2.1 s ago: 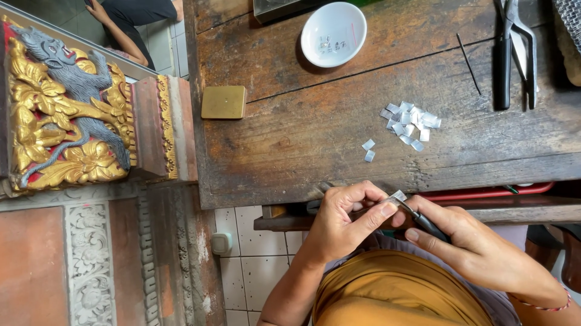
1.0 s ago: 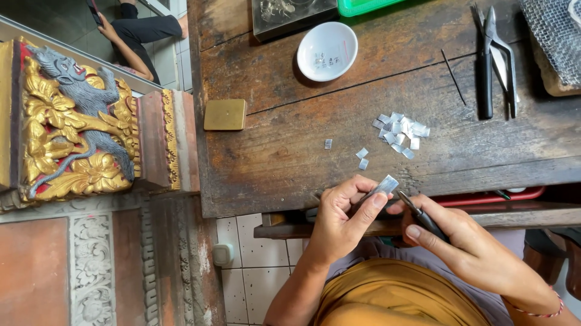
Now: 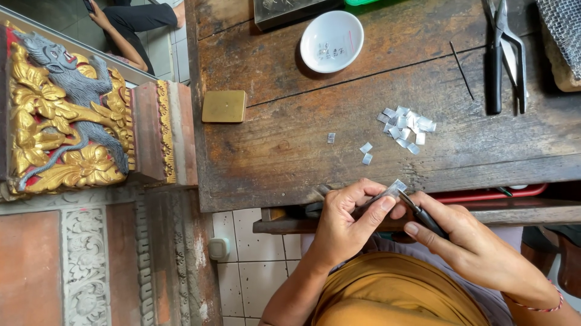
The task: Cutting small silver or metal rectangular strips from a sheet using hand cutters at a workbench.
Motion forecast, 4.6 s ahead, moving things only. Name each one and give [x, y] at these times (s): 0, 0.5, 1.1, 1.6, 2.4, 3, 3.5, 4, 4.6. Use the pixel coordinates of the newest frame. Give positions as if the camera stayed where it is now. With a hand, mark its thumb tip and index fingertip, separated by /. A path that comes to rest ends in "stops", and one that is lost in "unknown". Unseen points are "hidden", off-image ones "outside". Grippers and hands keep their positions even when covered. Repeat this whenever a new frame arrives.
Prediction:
silver metal strip: [390, 192] [396, 199] [386, 179] [392, 190] [397, 200] [399, 176] [386, 182] [393, 187] [395, 190]
black-handled hand cutters: [421, 215] [425, 220] [425, 207] [422, 214] [427, 220] [434, 192] [421, 209] [423, 211] [427, 215]
left hand: [392, 203]/[393, 202] [394, 212]/[397, 210] [384, 190]/[387, 194] [391, 201]/[391, 202] [395, 210]/[398, 211] [390, 187]/[397, 182] [384, 194]/[389, 192] [391, 200]/[392, 198] [393, 205]/[396, 201]
right hand: [410, 231]/[397, 213] [417, 238]/[406, 204] [413, 222]/[397, 208] [410, 230]/[401, 213] [416, 236]/[410, 218] [419, 206]/[410, 205] [410, 226]/[397, 211] [410, 227]/[400, 208] [418, 235]/[408, 204]

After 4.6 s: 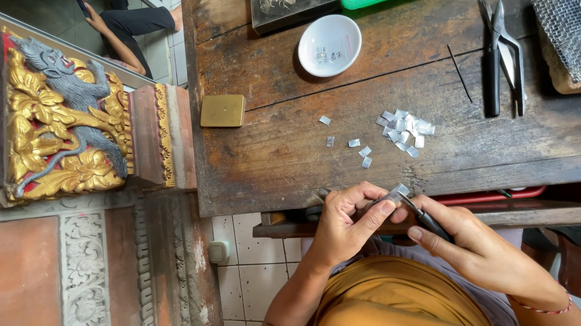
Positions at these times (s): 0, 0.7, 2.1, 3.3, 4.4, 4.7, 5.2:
silver metal strip: [393, 196] [344, 178] [260, 169] [394, 203] [400, 207] [401, 203] [386, 190]
black-handled hand cutters: [426, 219] [432, 186] [371, 130] [429, 229] [428, 230] [430, 229] [430, 218]
left hand: [391, 210]/[394, 206] [351, 192]/[355, 184] [259, 183]/[267, 173] [398, 213]/[398, 210] [401, 220]/[403, 219] [402, 218]/[404, 217] [385, 201]/[391, 201]
right hand: [417, 239]/[407, 209] [418, 203]/[403, 194] [351, 151]/[347, 145] [416, 244]/[400, 219] [424, 251]/[414, 213] [427, 250]/[416, 212] [418, 234]/[401, 214]

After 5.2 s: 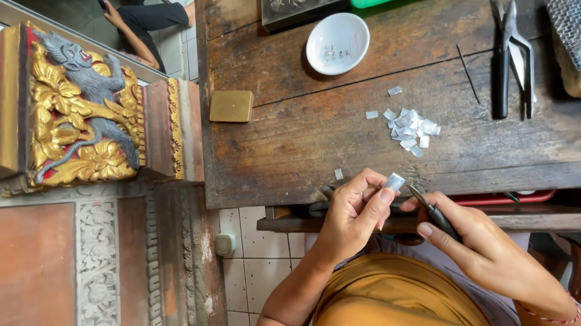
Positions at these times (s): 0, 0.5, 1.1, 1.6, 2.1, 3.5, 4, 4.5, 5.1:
silver metal strip: [391, 185] [399, 195] [405, 201] [403, 194] [390, 182] [397, 191] [390, 188] [391, 193] [397, 197]
black-handled hand cutters: [436, 215] [431, 222] [433, 225] [438, 217] [429, 214] [428, 211] [423, 215] [424, 218] [427, 219]
left hand: [390, 195]/[395, 196] [399, 205]/[402, 207] [402, 212]/[404, 214] [396, 208]/[399, 206] [386, 196]/[394, 194] [395, 201]/[400, 200] [388, 201]/[390, 199] [389, 206]/[392, 205] [393, 209]/[396, 209]
right hand: [423, 230]/[406, 210] [422, 242]/[410, 206] [428, 247]/[421, 207] [423, 232]/[409, 219] [418, 227]/[402, 217] [417, 225]/[404, 216] [414, 232]/[399, 213] [416, 238]/[408, 208] [422, 239]/[412, 203]

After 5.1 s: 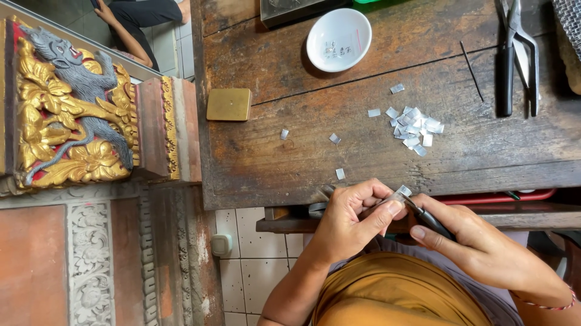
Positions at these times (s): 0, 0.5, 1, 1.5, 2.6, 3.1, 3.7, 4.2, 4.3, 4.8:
silver metal strip: [398, 196] [358, 168] hidden hidden [323, 187] [301, 183] [339, 234] [375, 185] [373, 185] [370, 192]
black-handled hand cutters: [427, 218] [444, 195] [549, 213] [554, 225] [517, 216] [433, 211] [423, 228] [423, 216] [420, 217] [409, 217]
left hand: [394, 208]/[397, 209] [377, 177]/[374, 163] [295, 155]/[302, 155] [406, 143]/[411, 149] [325, 200]/[332, 195] [300, 199]/[300, 180] [332, 243]/[337, 242] [371, 196]/[373, 194] [371, 196]/[373, 194] [369, 205]/[371, 199]
right hand: [421, 238]/[412, 202] [431, 214]/[418, 200] [510, 203]/[529, 186] [512, 210]/[535, 197] [483, 199]/[494, 189] [419, 242]/[405, 195] [408, 244]/[400, 230] [411, 235]/[394, 208] [409, 237]/[392, 206] [403, 239]/[388, 215]

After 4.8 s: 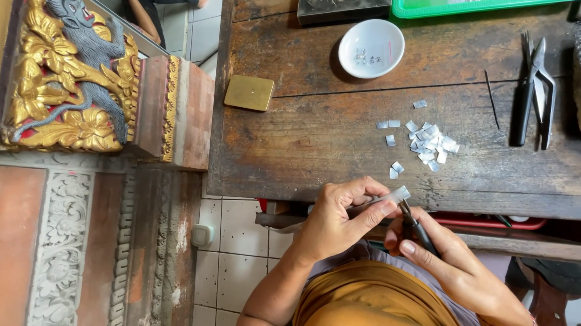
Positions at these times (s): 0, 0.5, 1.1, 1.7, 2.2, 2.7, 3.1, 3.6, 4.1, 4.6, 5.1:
silver metal strip: [392, 197] [397, 199] [400, 201] [404, 208] [396, 192] [393, 199] [396, 205] [397, 205] [399, 209] [395, 202] [385, 193]
left hand: [390, 209]/[392, 204] [394, 210]/[395, 209] [395, 212]/[396, 211] [401, 219]/[402, 218] [397, 200]/[398, 197] [394, 209]/[394, 206] [396, 216]/[395, 214] [394, 215]/[394, 216] [396, 221]/[396, 221] [384, 211]/[389, 211] [380, 203]/[381, 204]
right hand: [407, 248]/[393, 224] [407, 250]/[396, 217] [406, 249]/[392, 235] [411, 250]/[397, 219] [413, 237]/[399, 224] [403, 247]/[392, 224] [403, 248]/[388, 223] [406, 253]/[394, 232] [407, 251]/[395, 228] [406, 237]/[397, 230] [402, 243]/[389, 222]

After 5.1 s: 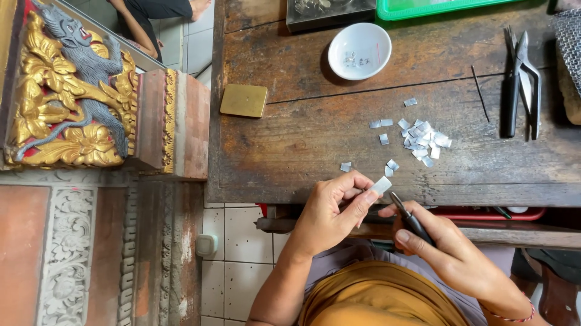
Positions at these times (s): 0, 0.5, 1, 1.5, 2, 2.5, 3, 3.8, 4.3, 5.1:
silver metal strip: [379, 187] [384, 195] [386, 199] [389, 202] [320, 163] [252, 194] [191, 201] [274, 149] stops
black-handled hand cutters: [411, 222] [408, 223] [411, 226] [414, 227] [421, 210] [360, 169] [341, 186] [357, 201] stops
left hand: [374, 198]/[376, 199] [376, 205]/[381, 204] [379, 209]/[383, 208] [380, 210]/[383, 212] [325, 173]/[328, 178] [253, 204]/[260, 196] [193, 217]/[194, 206] [272, 151]/[272, 150] stops
right hand: [400, 237]/[386, 218] [395, 238]/[382, 219] [398, 241]/[383, 223] [401, 243]/[387, 226] [410, 221]/[396, 213] [351, 182]/[340, 173] [361, 188]/[345, 170] [362, 189]/[350, 173] [364, 194]/[344, 170] [367, 189]/[357, 173]

